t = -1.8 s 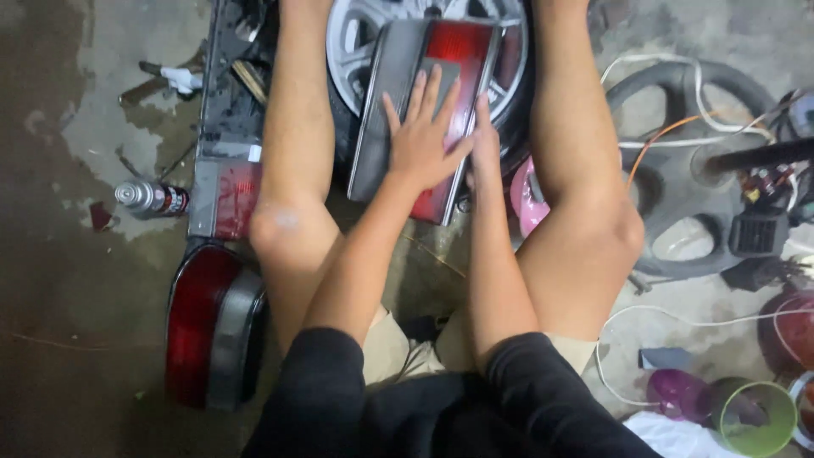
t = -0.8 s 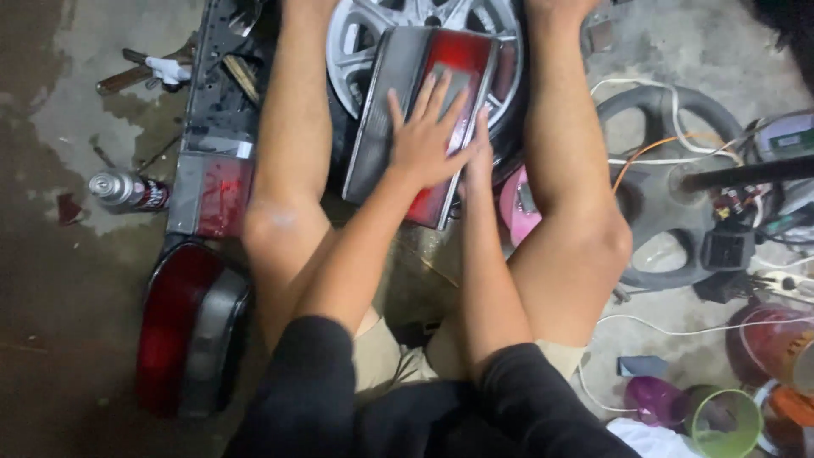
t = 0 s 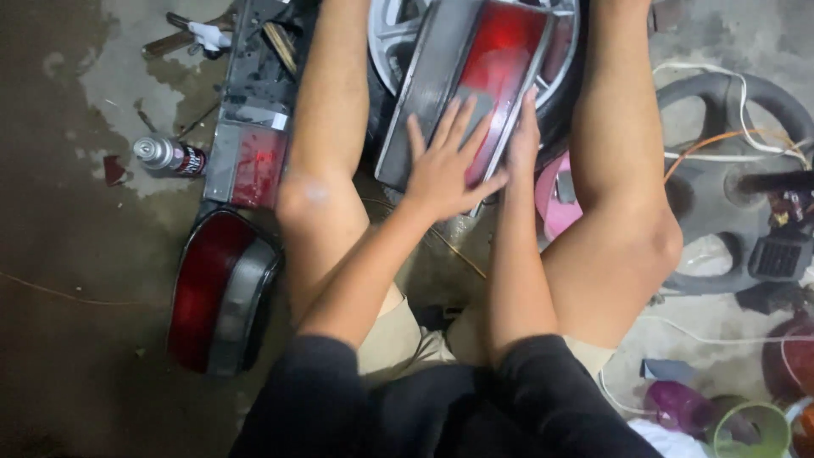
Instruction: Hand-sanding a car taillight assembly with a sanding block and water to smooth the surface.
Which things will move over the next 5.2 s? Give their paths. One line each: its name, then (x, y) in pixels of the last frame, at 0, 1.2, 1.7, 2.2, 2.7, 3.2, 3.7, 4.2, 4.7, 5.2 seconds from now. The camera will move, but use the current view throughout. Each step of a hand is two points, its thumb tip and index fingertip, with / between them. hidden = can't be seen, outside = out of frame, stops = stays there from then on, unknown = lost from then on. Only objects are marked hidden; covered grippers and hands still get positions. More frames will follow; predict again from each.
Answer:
gray sanding block: (469, 109) (469, 129) (482, 73) (490, 57) (474, 102) (468, 152) (470, 157) (478, 142) (490, 84) hidden
red and clear taillight assembly: (467, 92) (465, 100) (463, 99) (464, 100) (459, 103) (460, 109) (450, 108) (455, 107) stops
left hand: (504, 178)/(487, 114) (500, 208)/(486, 137) (514, 152)/(500, 82) (524, 122)/(513, 57) (499, 171)/(490, 109) (492, 223)/(482, 160) (499, 232)/(484, 167) (507, 218)/(490, 154) (524, 148)/(511, 87) (522, 108)/(502, 58)
right hand: (533, 95)/(517, 86) (535, 105)/(511, 101) (528, 103)/(512, 95) (538, 104)/(509, 99) (526, 110)/(518, 105) (532, 112)/(504, 105) (526, 111)/(509, 101) (528, 111)/(502, 104) (530, 111)/(496, 114) (532, 105)/(501, 115)

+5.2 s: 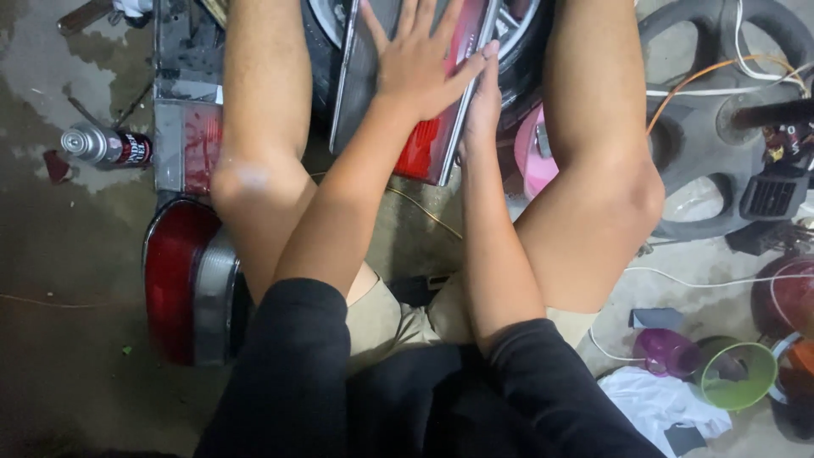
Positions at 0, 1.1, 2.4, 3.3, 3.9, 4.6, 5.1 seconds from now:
gray sanding block: hidden (430, 86) (403, 151) (416, 140) (428, 96) (412, 145) (422, 115)
red and clear taillight assembly: (415, 53) (419, 56) (425, 41) (428, 41) (429, 47) (425, 48) (426, 41)
left hand: (485, 54)/outside (474, 157)/(451, 91) (443, 218)/(419, 154) (458, 205)/(429, 139) (471, 168)/(446, 100) (454, 205)/(427, 146) (462, 188)/(436, 117)
right hand: (497, 49)/(463, 63) (492, 47)/(476, 38) (496, 42)/(467, 39) (496, 42)/(466, 39) (494, 32)/(480, 40) (485, 34)/(473, 38) (494, 31)/(484, 32)

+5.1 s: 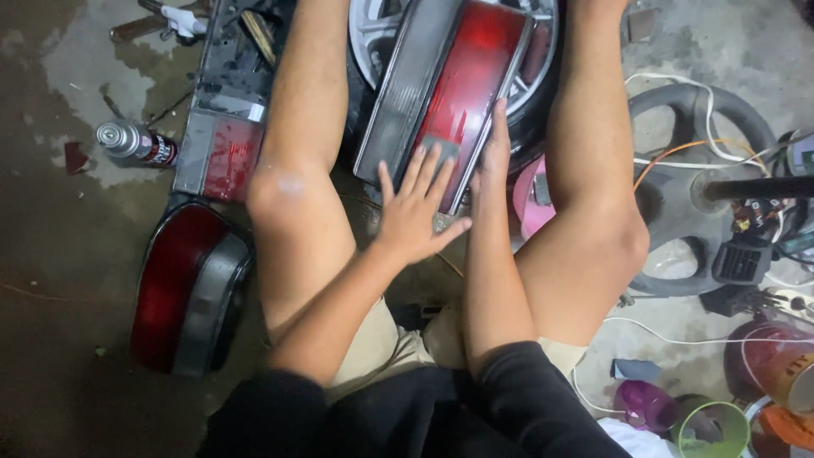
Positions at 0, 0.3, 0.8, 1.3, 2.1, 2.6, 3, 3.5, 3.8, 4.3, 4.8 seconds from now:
gray sanding block: (438, 158) (447, 128) (450, 87) (459, 142) (455, 80) (453, 45) (457, 126) (468, 80) (455, 101) (470, 105) (467, 93)
red and clear taillight assembly: (444, 99) (439, 91) (444, 92) (449, 108) (443, 117) (438, 119) (448, 109) (442, 121) (436, 113) (435, 112) (428, 108)
left hand: (468, 225)/(450, 161) (477, 192)/(460, 130) (480, 150)/(464, 88) (493, 206)/(474, 146) (489, 145)/(464, 81) (502, 96)/(463, 39) (492, 195)/(469, 128) (504, 150)/(477, 81) (493, 173)/(471, 105) (497, 184)/(484, 115) unknown
right hand: (503, 97)/(492, 98) (501, 101)/(481, 98) (480, 106)/(473, 104) (485, 130)/(482, 125) (502, 115)/(485, 109) (493, 118)/(482, 110) (494, 105)/(485, 101) (499, 121)/(492, 110) (502, 113)/(480, 104) (504, 113)/(483, 107) (496, 120)/(480, 114)

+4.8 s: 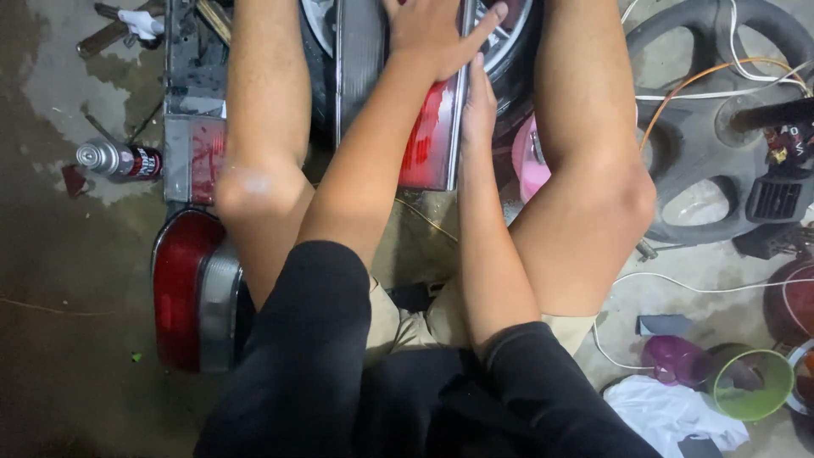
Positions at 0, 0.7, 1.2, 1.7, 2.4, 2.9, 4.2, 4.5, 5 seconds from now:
gray sanding block: (435, 40) (429, 20) (424, 148) (437, 138) (424, 65) (424, 13) (424, 108) outside (430, 104)
red and clear taillight assembly: (401, 64) (404, 58) (397, 63) (401, 55) (409, 48) (408, 39) (415, 38) (416, 46) (421, 47)
right hand: (478, 65)/(462, 59) (477, 61)/(459, 59) (473, 56)/(456, 55) (480, 48)/(459, 54) (484, 51)/(460, 58) (482, 43)/(459, 53) (481, 41)/(474, 38) (479, 45)/(472, 40) (477, 38)/(472, 36)

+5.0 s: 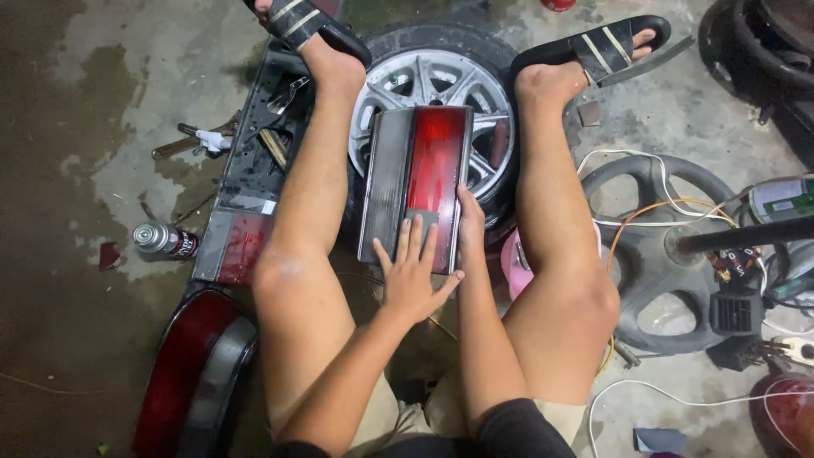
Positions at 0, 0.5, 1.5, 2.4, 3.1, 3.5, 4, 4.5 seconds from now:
gray sanding block: (421, 226) (437, 142) (431, 219) (432, 189) (454, 117) (430, 217) (447, 139) (439, 185)
red and clear taillight assembly: (417, 187) (423, 185) (424, 184) (424, 180) (436, 183) (425, 185) (431, 181) (432, 176)
left hand: (460, 273)/(435, 224) (474, 188)/(450, 143) (467, 266)/(444, 218) (472, 243)/(447, 191) (498, 149)/(466, 109) (469, 271)/(443, 219) (485, 187)/(459, 141) (476, 238)/(452, 186)
right hand: (459, 185)/(456, 184) (467, 188)/(464, 185) (468, 183)/(464, 185) (471, 180)/(467, 180) (481, 182)/(476, 180) (470, 185)/(470, 178) (473, 182)/(473, 177) (476, 174)/(475, 168)

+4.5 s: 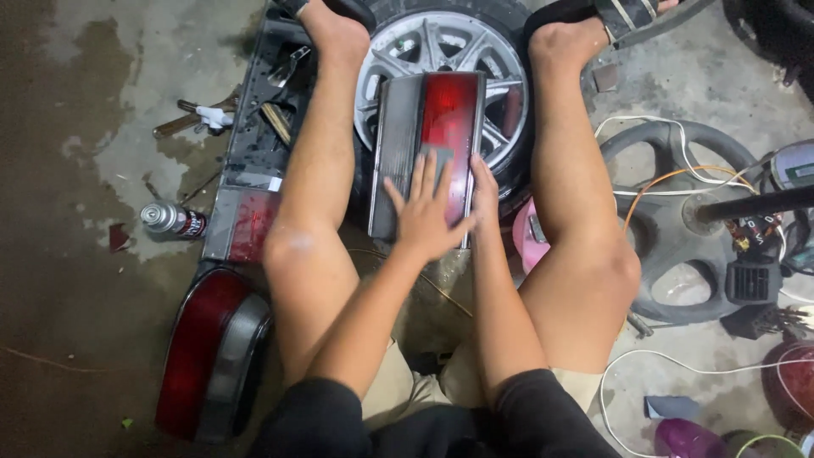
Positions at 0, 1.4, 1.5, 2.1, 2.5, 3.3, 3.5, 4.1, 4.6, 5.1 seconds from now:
gray sanding block: (435, 164) (430, 195) (436, 159) (434, 170) (439, 136) (428, 185) (428, 193) (428, 218) (446, 126) (434, 184)
left hand: (473, 217)/(448, 165) (471, 241)/(444, 195) (475, 204)/(449, 159) (469, 223)/(448, 175) (479, 189)/(452, 141) (467, 230)/(440, 184) (478, 142)/(451, 105) (468, 261)/(440, 215) (484, 176)/(458, 131) (473, 232)/(450, 183)
right hand: (472, 152)/(471, 147) (470, 163)/(469, 160) (472, 162)/(472, 158) (464, 164)/(463, 158) (472, 165)/(471, 159) (470, 171)/(462, 164) (473, 168)/(465, 159) (472, 170)/(462, 167) (474, 174)/(471, 167) (471, 168)/(466, 163)

